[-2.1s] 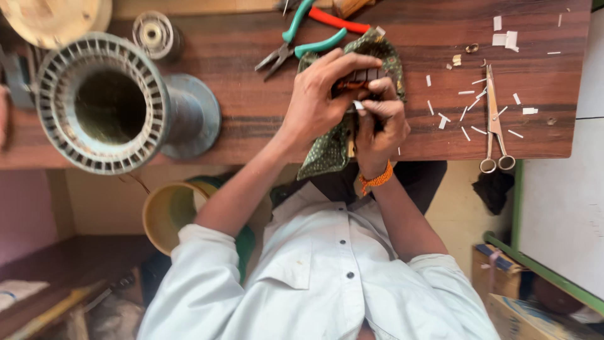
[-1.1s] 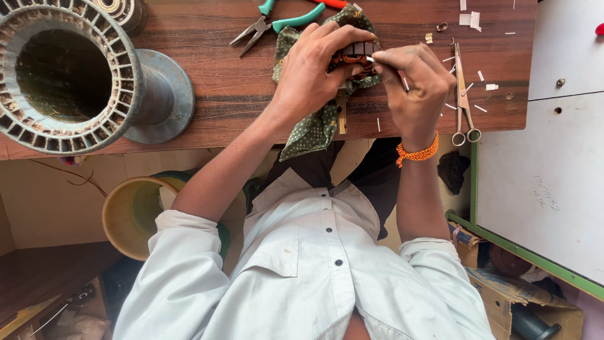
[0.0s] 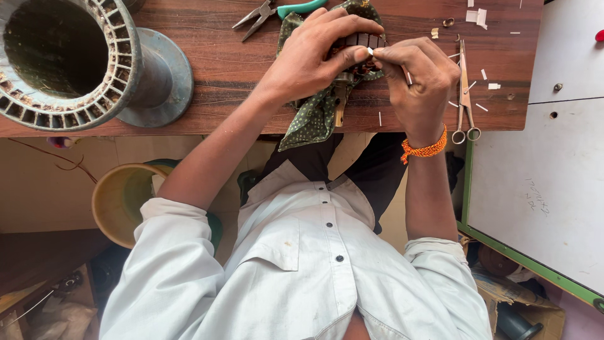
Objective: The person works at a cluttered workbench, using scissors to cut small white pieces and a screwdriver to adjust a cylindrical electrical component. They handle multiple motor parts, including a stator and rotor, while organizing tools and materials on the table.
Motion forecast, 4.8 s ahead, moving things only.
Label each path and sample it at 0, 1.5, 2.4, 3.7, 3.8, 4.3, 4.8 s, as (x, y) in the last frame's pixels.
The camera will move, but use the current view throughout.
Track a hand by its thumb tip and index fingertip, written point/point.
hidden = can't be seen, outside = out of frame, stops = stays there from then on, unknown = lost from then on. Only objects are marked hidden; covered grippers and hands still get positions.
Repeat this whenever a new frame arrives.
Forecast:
bright copper-wound stator with shaft: (362, 51) (380, 50) (363, 74) (339, 87) (339, 84) (342, 81) (345, 87)
small white insulation piece: (370, 51) (382, 56) (364, 84) (341, 101) (341, 99) (344, 95) hidden
left hand: (368, 57)/(375, 28) (374, 59)/(373, 42) (358, 87)/(368, 57) (342, 109)/(337, 69) (343, 107)/(336, 68) (347, 101)/(339, 66) (352, 106)/(340, 75)
right hand: (375, 52)/(379, 49) (387, 64)/(386, 56) (361, 85)/(381, 64) (339, 108)/(352, 76) (339, 103)/(352, 72) (344, 91)/(356, 69) (349, 95)/(359, 80)

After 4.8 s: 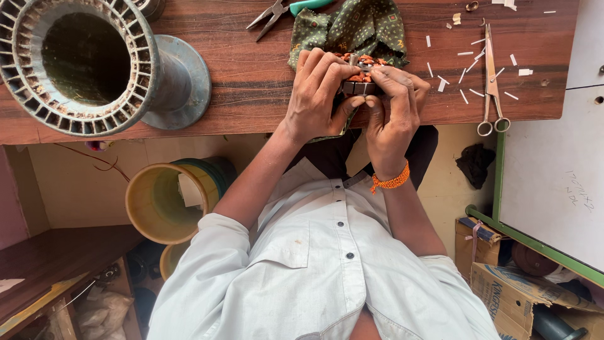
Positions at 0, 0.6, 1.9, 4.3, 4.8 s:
bright copper-wound stator with shaft: (360, 79) (354, 81) (352, 66) (354, 40) (355, 38)
left hand: (368, 99)/(354, 68) (358, 100)/(350, 63) (333, 72)/(333, 47) unknown
right hand: (364, 88)/(374, 72) (357, 96)/(373, 63) (376, 64)/(383, 32) (373, 56)/(376, 32) (374, 53)/(376, 25)

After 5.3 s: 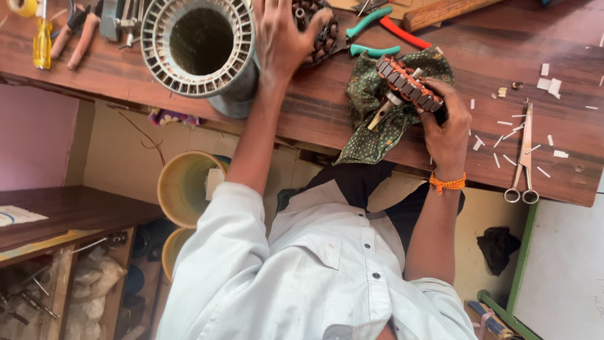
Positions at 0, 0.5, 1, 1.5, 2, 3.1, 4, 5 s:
bright copper-wound stator with shaft: (409, 84) (408, 86) (408, 92) (406, 96) (406, 98) stops
dark brown-wound stator with shaft: (314, 30) (303, 31) (303, 31) (303, 31) (303, 31) (297, 29) (315, 38) (310, 41)
left hand: (330, 24)/outside (354, 102)/(354, 92) (389, 104)/(400, 73) (393, 122)/(394, 83) (394, 118)/(404, 70) outside/(297, 2) (288, 16)/outside (289, 23)/(319, 8)
right hand: (418, 106)/(428, 81) (465, 120)/(459, 103) (562, 172)/(559, 160) (479, 114)/(475, 113) (468, 118)/(467, 116) (413, 119)/(427, 100) (420, 119)/(430, 97) (421, 120)/(430, 99)

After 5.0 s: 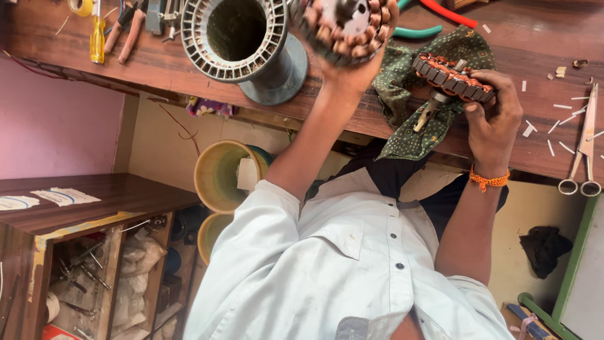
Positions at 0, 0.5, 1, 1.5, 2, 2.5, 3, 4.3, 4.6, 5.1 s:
dark brown-wound stator with shaft: (345, 24) (349, 24) (345, 24) (341, 25) (337, 27) (343, 23) (364, 30) (382, 99) (413, 121) (379, 161)
left hand: (323, 6)/outside (328, 10)/outside (321, 8)/(350, 2) (315, 10)/(341, 8) (307, 9)/outside (320, 10)/outside (353, 48)/(354, 32) (378, 84)/(374, 69) (400, 149)/(434, 138) (364, 179)/(373, 137)
right hand: (465, 103)/(475, 80) (467, 104)/(476, 79) (466, 103)/(475, 80) (466, 104)/(476, 81) (466, 104)/(476, 82) (466, 104)/(477, 82) (466, 105)/(477, 81) (425, 148)/(433, 97) (421, 135)/(425, 106) (407, 169)/(413, 148)

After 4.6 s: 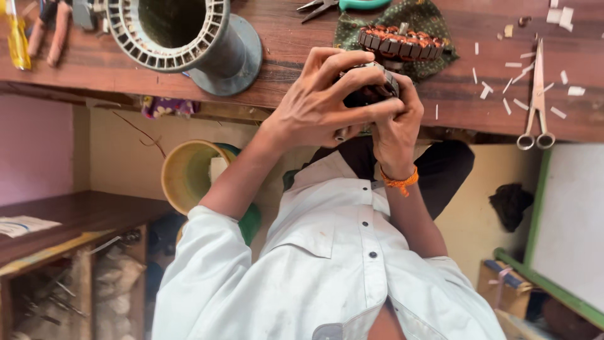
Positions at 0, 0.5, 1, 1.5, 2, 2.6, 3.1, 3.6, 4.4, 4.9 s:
dark brown-wound stator with shaft: (368, 87) (341, 133) (354, 121) (361, 102) (319, 53) outside outside outside stops
left hand: (364, 123)/(395, 106) (331, 158)/(333, 113) (365, 128)/(355, 94) (363, 149)/(358, 79) (310, 52)/(300, 6) outside outside unknown
right hand: (382, 106)/(383, 76) (373, 143)/(376, 121) (391, 133)/(391, 99) (400, 110)/(385, 82) (405, 106)/(395, 90) (459, 71)/(456, 67) (460, 70)/(456, 67) (465, 69)/(462, 67) (459, 67)/(457, 69) (459, 73)/(457, 79)

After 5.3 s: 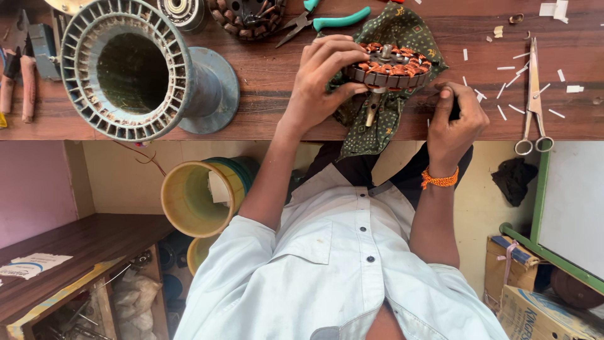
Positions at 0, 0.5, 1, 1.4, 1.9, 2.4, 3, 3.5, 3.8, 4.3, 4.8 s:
bright copper-wound stator with shaft: (388, 68) (414, 80) (422, 89) (420, 85) (420, 83) (425, 59) (409, 64) (408, 63) (404, 56) (377, 35) (372, 32)
left hand: (369, 91)/(364, 55) (405, 104)/(413, 69) (421, 112)/(421, 81) (424, 109)/(420, 77) (420, 108)/(420, 75) (415, 79)/(412, 42) (407, 85)/(407, 49) (405, 86)/(403, 48) (402, 85)/(399, 45) (310, 38)/(331, 18) (282, 26)/(311, 21)
right hand: (446, 84)/(444, 88) (468, 92)/(463, 87) (435, 95)/(442, 88) (428, 89)/(440, 84) (431, 90)/(440, 80) (508, 54)/(483, 57) (492, 41)/(467, 54) (443, 45)/(437, 46) (440, 44)/(434, 41) (432, 39)/(429, 33) (431, 29)/(426, 32)

